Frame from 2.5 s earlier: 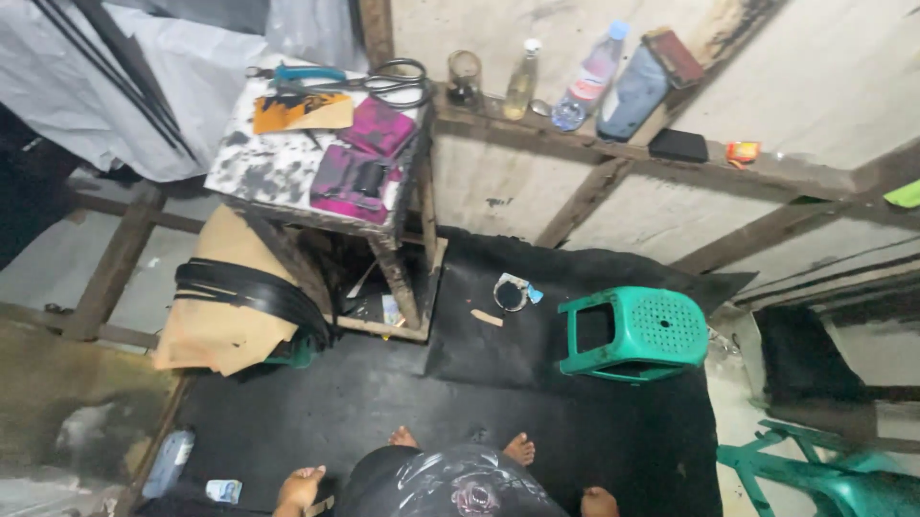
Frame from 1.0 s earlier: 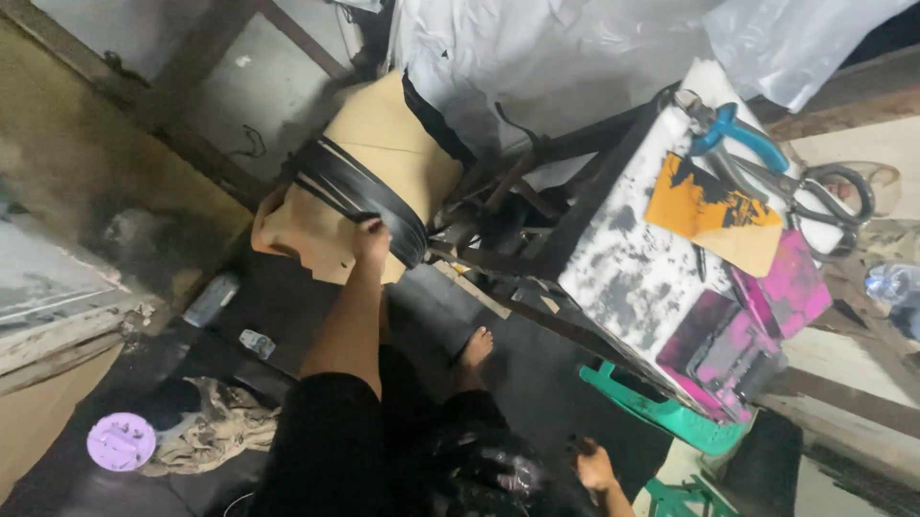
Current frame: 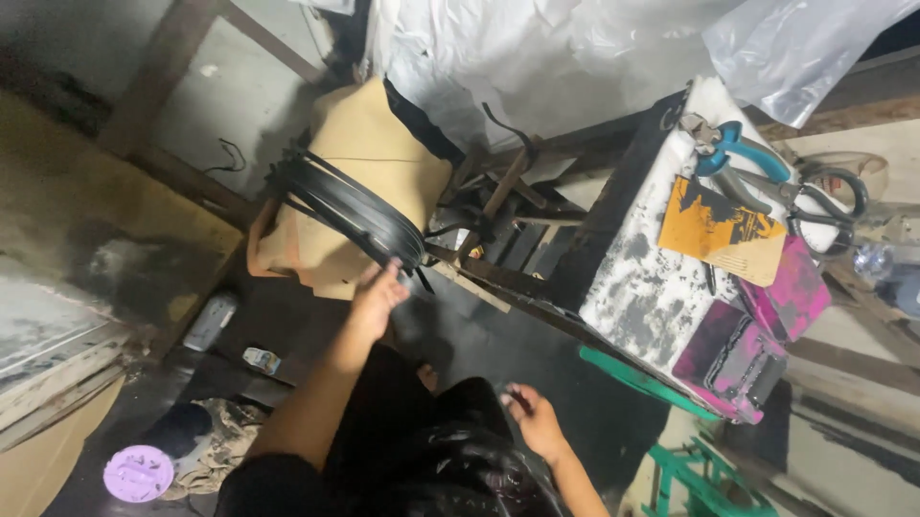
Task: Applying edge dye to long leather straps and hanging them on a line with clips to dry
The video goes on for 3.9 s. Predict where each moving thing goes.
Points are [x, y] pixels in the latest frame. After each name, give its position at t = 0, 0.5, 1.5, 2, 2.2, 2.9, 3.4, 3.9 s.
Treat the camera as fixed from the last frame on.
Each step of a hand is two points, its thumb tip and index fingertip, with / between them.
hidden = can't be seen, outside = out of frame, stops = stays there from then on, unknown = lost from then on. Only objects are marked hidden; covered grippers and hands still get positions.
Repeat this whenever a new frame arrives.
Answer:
long black leather strap: [359, 244] [458, 370] [554, 408] [705, 483] outside outside [912, 481] outside
left hand: [394, 264]/[391, 263] [436, 341]/[444, 330] [555, 404]/[566, 330] [691, 489]/[700, 441] outside/[736, 494] [649, 490]/[654, 463] outside/[864, 503] outside
right hand: [505, 399]/[506, 391] [513, 408]/[513, 414] [563, 410]/[560, 410] outside outside outside [825, 438]/[835, 429] [806, 388]/[824, 383]

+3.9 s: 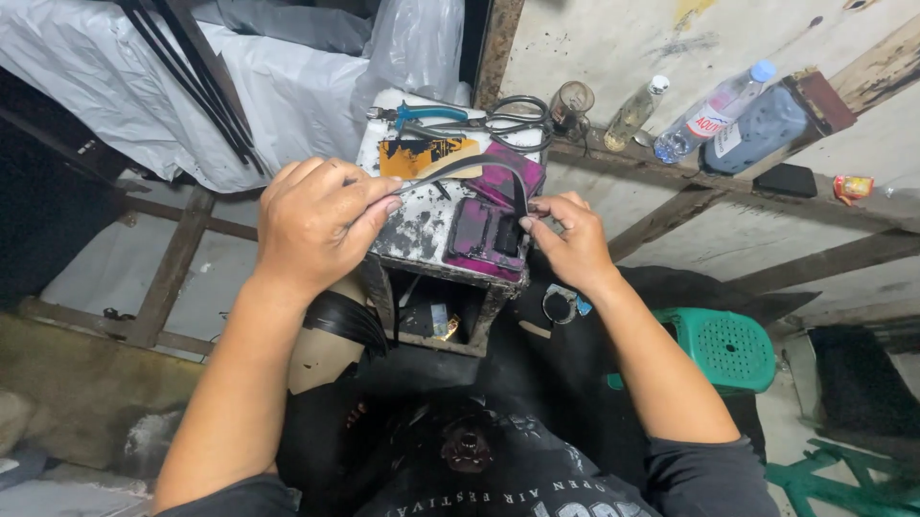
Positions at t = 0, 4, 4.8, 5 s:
long black leather strap: [460, 164] [267, 393] [389, 278] [381, 209]
left hand: [388, 193]/[396, 187] [212, 402]/[216, 395] [275, 280]/[273, 274] [267, 213]/[265, 199]
right hand: [527, 222]/[531, 211] [336, 378]/[373, 373] [536, 299]/[546, 312] [532, 255]/[541, 262]

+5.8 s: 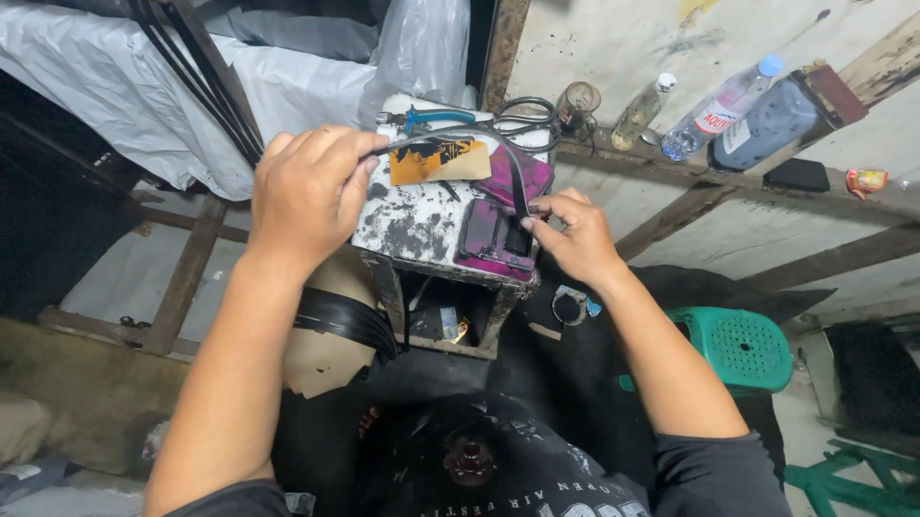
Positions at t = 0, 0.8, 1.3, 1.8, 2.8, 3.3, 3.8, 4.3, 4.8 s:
long black leather strap: [453, 132] [487, 171] [435, 162] [404, 176] [451, 214] [489, 224] [522, 232] [560, 241] [580, 247]
left hand: [376, 156]/[382, 147] [425, 178]/[428, 176] [359, 156]/[365, 155] [321, 161]/[322, 162] [372, 195]/[376, 195] [410, 204]/[412, 205] [442, 213]/[444, 214] [485, 219]/[484, 221] [513, 230]/[511, 231]
right hand: [528, 223]/[531, 212] [521, 224]/[538, 224] [523, 224]/[526, 219] [518, 226]/[517, 220] [555, 237]/[556, 241] [590, 245]/[592, 249] [623, 253]/[624, 258] [661, 268]/[664, 272] [690, 279]/[690, 280]

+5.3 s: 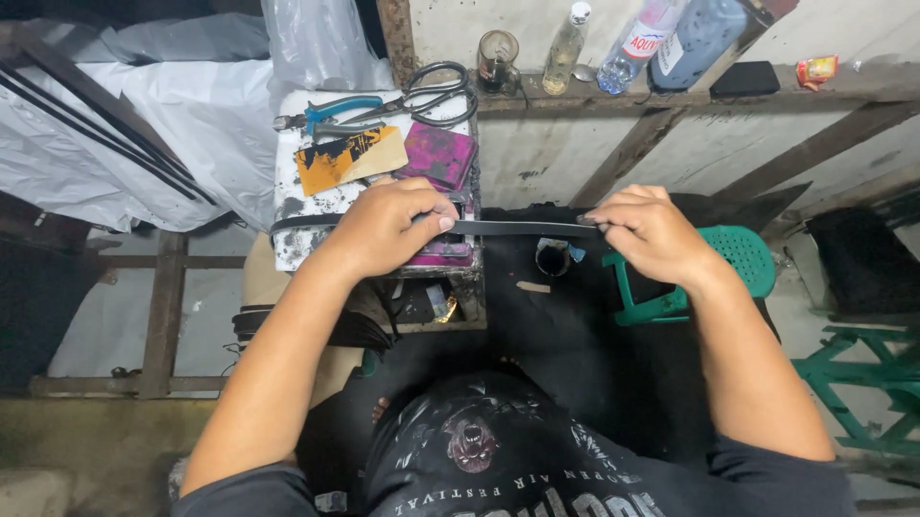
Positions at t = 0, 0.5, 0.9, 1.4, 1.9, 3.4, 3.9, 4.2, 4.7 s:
long black leather strap: [510, 228] [445, 223] [391, 215] [405, 214] [450, 216] [451, 220] [401, 212] [404, 214] [438, 217]
left hand: [451, 217]/[454, 218] [401, 217]/[410, 210] [322, 222]/[324, 215] [339, 218]/[338, 217] [386, 215]/[387, 216] [383, 219]/[394, 211] [331, 219]/[331, 215] [333, 217]/[334, 217] [368, 217]/[368, 218]
right hand: [605, 225]/[594, 226] [494, 222]/[485, 220] [483, 222]/[467, 211] [493, 224]/[477, 212] [537, 224]/[525, 215] [516, 219]/[511, 215] [494, 217]/[483, 210] [493, 219]/[480, 213] [526, 221]/[515, 215]

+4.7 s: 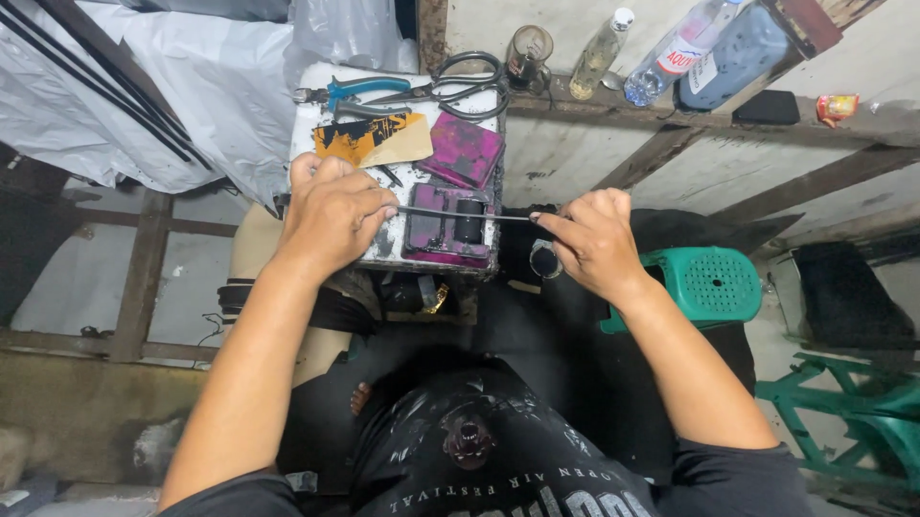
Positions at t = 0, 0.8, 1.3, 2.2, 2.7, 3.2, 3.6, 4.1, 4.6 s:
long black leather strap: [463, 215] [528, 224] [539, 230] [427, 209] [444, 213] [492, 218] [525, 219] [514, 222] [453, 210]
left hand: [392, 207]/[391, 209] [464, 217]/[464, 217] [496, 221]/[495, 217] [349, 208]/[351, 204] [369, 206]/[370, 207] [422, 209]/[422, 211] [456, 213]/[458, 210] [462, 214]/[464, 208] [363, 210]/[361, 199]
right hand: [551, 229]/[540, 222] [621, 242]/[607, 238] [618, 235]/[606, 236] [526, 223]/[514, 215] [534, 228]/[524, 221] [587, 233]/[576, 226] [620, 232]/[610, 229] [575, 228]/[566, 227] [562, 219]/[553, 212]

